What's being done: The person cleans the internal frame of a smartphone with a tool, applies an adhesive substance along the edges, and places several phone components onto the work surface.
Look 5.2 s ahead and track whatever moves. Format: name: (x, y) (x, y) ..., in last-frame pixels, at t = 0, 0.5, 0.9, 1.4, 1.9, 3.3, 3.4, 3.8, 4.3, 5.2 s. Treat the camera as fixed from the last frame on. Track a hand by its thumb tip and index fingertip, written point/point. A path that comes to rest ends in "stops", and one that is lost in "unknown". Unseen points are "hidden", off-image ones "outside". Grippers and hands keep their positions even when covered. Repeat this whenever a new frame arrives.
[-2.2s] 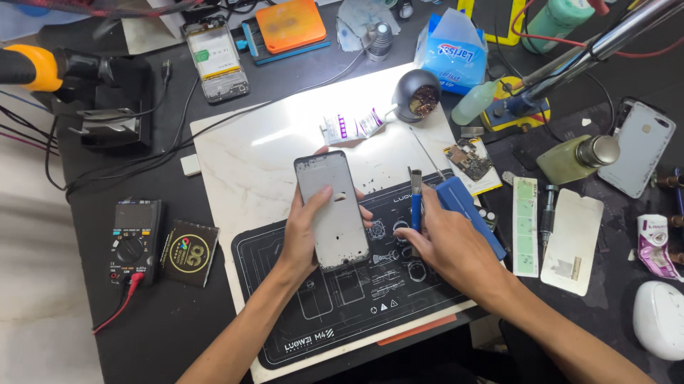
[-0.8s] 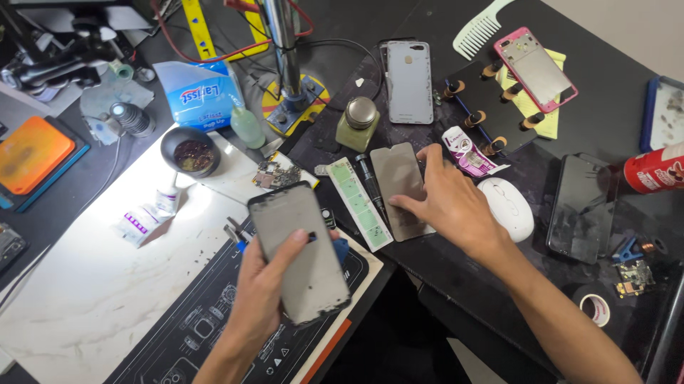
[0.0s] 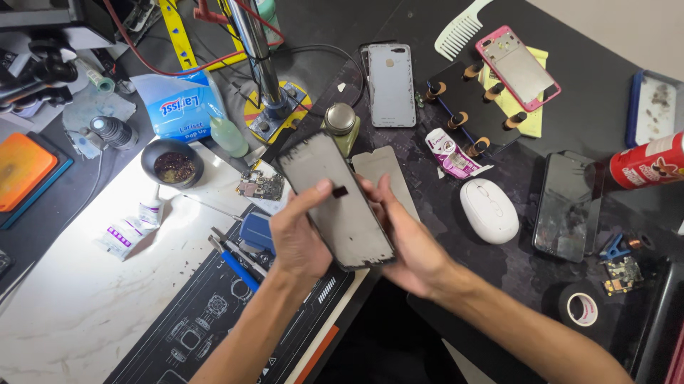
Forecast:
black-edged phone frame: (337, 203) (305, 198) (317, 209) (326, 208) (332, 219) hidden hidden hidden hidden hidden
thin grey screen panel: (383, 179) (383, 179) (380, 191) (409, 156) (363, 200) (350, 209) (352, 210) (346, 227) hidden hidden
grey phone back cover: (391, 85) (391, 85) (391, 85) (391, 85) (391, 85) (397, 81) (410, 78) (373, 202) (367, 212) (411, 192)
pink phone housing: (517, 68) (517, 68) (517, 68) (517, 68) (517, 68) (517, 68) (517, 68) (517, 68) (517, 68) (528, 59)
left hand: (324, 185)/(346, 172) (299, 185)/(313, 170) (313, 192)/(315, 180) (317, 191)/(322, 182) (299, 178)/(336, 170) (333, 193)/(342, 176) (333, 195)/(343, 179) (318, 194)/(349, 186) (355, 202)/(361, 188) (400, 178)/(402, 162)
right hand: (391, 179)/(348, 184) (380, 207)/(408, 178) (377, 218)/(409, 167) (423, 162)/(435, 163) (382, 201)/(372, 179) (391, 118)/(420, 71) (400, 119)/(429, 67) (389, 265)/(402, 197) (432, 196)/(452, 152) (509, 102)/(543, 59)

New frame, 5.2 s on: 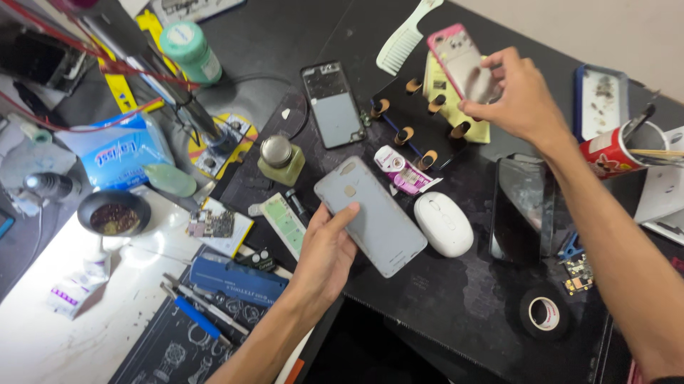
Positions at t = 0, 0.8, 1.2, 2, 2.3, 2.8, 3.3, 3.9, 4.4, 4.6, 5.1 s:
black-edged phone frame: hidden hidden hidden hidden (290, 277) (321, 267) (323, 272) hidden hidden hidden hidden
thin grey screen panel: hidden hidden hidden (287, 282) (298, 277) (331, 263) (333, 267) (349, 241) hidden hidden hidden
grey phone back cover: (371, 217) hidden hidden (305, 262) (328, 262) (365, 246) (371, 244) (387, 226) (383, 216) (375, 220) (383, 216)
pink phone housing: (465, 69) (366, 226) (353, 239) (376, 223) (340, 210) stops
left hand: (354, 206)/(358, 187) (312, 206)/(354, 192) (297, 221)/(336, 206) (276, 259)/(284, 232) (300, 260)/(298, 233) (334, 257)/(332, 229) (331, 248)/(338, 229) (346, 246)/(349, 220) (355, 245)/(352, 217) (359, 246)/(352, 216) (259, 293)/(255, 273)
right hand: (458, 110)/(484, 64) (370, 282)/(380, 206) (359, 287)/(358, 207) (375, 262)/(383, 213) (374, 260)/(372, 224) (382, 253)/(371, 231) (376, 252)/(369, 234) (385, 228)/(374, 199) (385, 218)/(389, 183) (381, 223)/(384, 178) (267, 256)/(258, 229)

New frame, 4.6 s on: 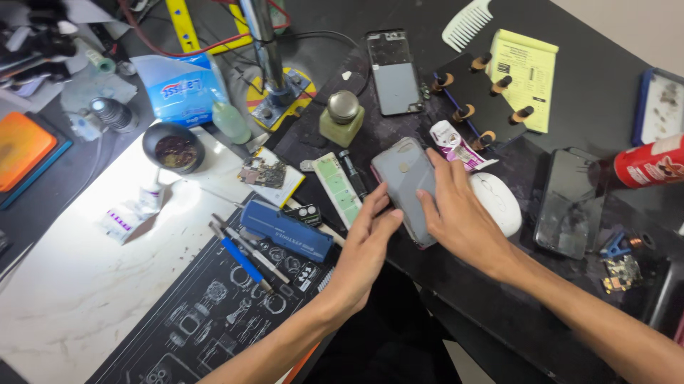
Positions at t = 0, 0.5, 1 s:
left hand: (396, 213)/(389, 184) (292, 239)/(293, 218) (260, 254)/(256, 234)
right hand: (421, 194)/(432, 150) (304, 205)/(299, 176) (266, 198)/(264, 166)

